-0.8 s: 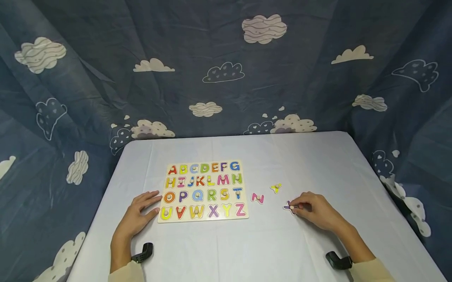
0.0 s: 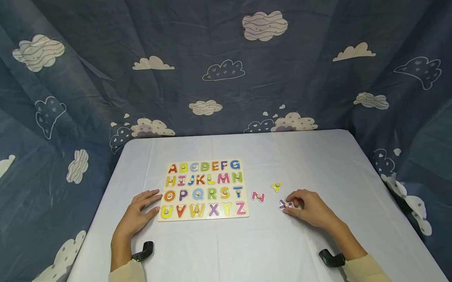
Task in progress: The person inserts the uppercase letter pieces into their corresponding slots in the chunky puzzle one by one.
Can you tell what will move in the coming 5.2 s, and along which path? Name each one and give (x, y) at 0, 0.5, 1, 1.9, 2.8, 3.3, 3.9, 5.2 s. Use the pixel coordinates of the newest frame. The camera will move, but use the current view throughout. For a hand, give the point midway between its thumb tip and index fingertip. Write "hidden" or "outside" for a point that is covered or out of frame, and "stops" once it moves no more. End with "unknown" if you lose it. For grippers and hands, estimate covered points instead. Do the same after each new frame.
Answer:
purple letter X puzzle piece: (286, 205) (279, 202) (252, 194) (213, 210) stops
right hand: (291, 206) (286, 200) (257, 193) (218, 207) (221, 204) (253, 190) (285, 184) (280, 185)

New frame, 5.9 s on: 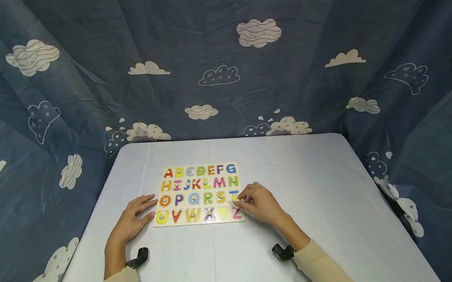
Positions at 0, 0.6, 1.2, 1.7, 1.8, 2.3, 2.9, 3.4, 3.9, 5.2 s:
yellow letter Y puzzle piece: (235, 200) (222, 211) stops
pink letter Z puzzle piece: (255, 201) (255, 201) (255, 201) (255, 201) (255, 201) (255, 201) (254, 200) (254, 199) (247, 202) (236, 211)
right hand: (243, 202) (228, 213) (229, 213) (242, 203) (248, 198) (267, 189) (265, 198) (261, 200) (254, 202) (243, 211)

